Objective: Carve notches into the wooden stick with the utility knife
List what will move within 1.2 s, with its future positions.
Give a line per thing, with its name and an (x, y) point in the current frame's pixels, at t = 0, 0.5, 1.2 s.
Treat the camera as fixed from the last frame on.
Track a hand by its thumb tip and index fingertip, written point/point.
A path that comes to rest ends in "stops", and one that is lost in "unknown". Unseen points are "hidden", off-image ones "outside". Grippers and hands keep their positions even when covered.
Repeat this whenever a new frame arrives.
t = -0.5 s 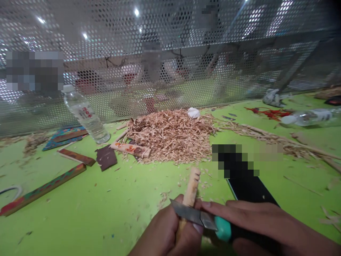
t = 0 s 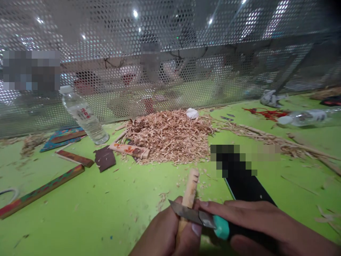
notched pale wooden stick: (188, 202) (188, 208) (187, 209)
black and teal utility knife: (224, 228) (226, 228) (230, 234)
left hand: (201, 218)/(211, 221) (204, 221)/(207, 218) (208, 231)/(208, 219)
right hand: (230, 248)/(199, 208) (223, 230)/outside (241, 253)/(209, 224)

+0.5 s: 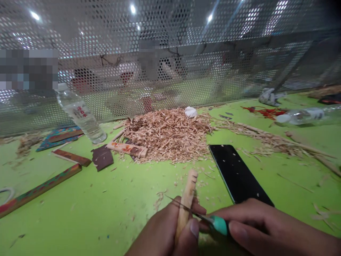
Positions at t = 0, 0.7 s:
black and teal utility knife: (223, 226) (226, 232)
left hand: (201, 220)/(204, 216) (205, 230)/(205, 218)
right hand: (219, 229)/outside (238, 251)/(206, 223)

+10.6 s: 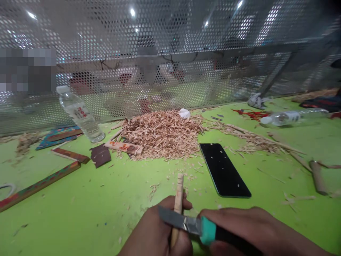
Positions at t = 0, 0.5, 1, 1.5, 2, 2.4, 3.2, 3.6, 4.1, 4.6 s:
notched pale wooden stick: (178, 208) (179, 210) (180, 213) (180, 214) (173, 202) (171, 202) (169, 202) (171, 202) (168, 198) (175, 202)
black and teal utility knife: hidden hidden (215, 231) (218, 201) (215, 194) (213, 195) (211, 199) (210, 202) (207, 212) (203, 223)
left hand: (195, 236)/(195, 217) (198, 229)/(196, 221) (199, 229)/(202, 235) (201, 237)/(200, 233) outside/(197, 223) outside/(180, 233) (193, 254)/(176, 234) outside/(182, 221) (205, 243)/(206, 235) outside/(206, 242)

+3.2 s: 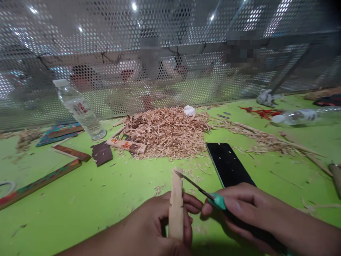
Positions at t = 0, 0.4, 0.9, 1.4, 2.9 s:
notched pale wooden stick: (176, 208) (177, 206) (176, 204) (184, 209) (181, 207)
black and teal utility knife: (223, 205) (222, 209) (219, 220) (216, 234) (213, 228)
left hand: outside/(185, 245) outside/(189, 228) outside/(222, 251) outside outside
right hand: (215, 198)/(202, 223) (214, 207)/(201, 227) unknown

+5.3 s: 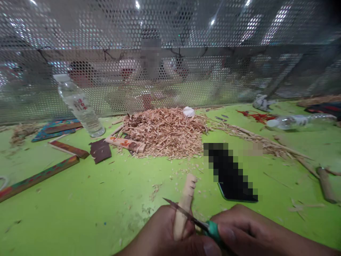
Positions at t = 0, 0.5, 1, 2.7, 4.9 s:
notched pale wooden stick: (184, 208) (185, 206) (184, 216) hidden (188, 200)
black and teal utility knife: hidden (230, 221) (228, 209) (221, 202) (218, 194)
left hand: outside/(217, 251) outside/(218, 246) (174, 185)/(190, 236) unknown

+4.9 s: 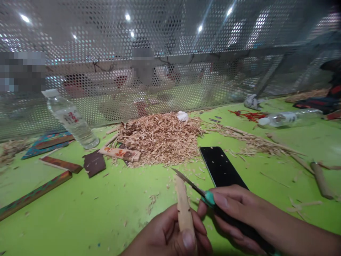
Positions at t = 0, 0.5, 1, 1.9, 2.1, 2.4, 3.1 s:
black and teal utility knife: (214, 203) (214, 202) (210, 220) (211, 242) (211, 247) (210, 237) (212, 238)
left hand: (198, 236)/(205, 229) (190, 229)/(204, 226) outside/(210, 244) outside/(215, 247) outside outside/(206, 239) outside/(213, 251)
right hand: (206, 191)/(202, 219) (207, 193)/(198, 219) (204, 240)/(200, 233) outside/(197, 231) outside/(202, 246) (208, 249)/(195, 218) (209, 250)/(192, 217)

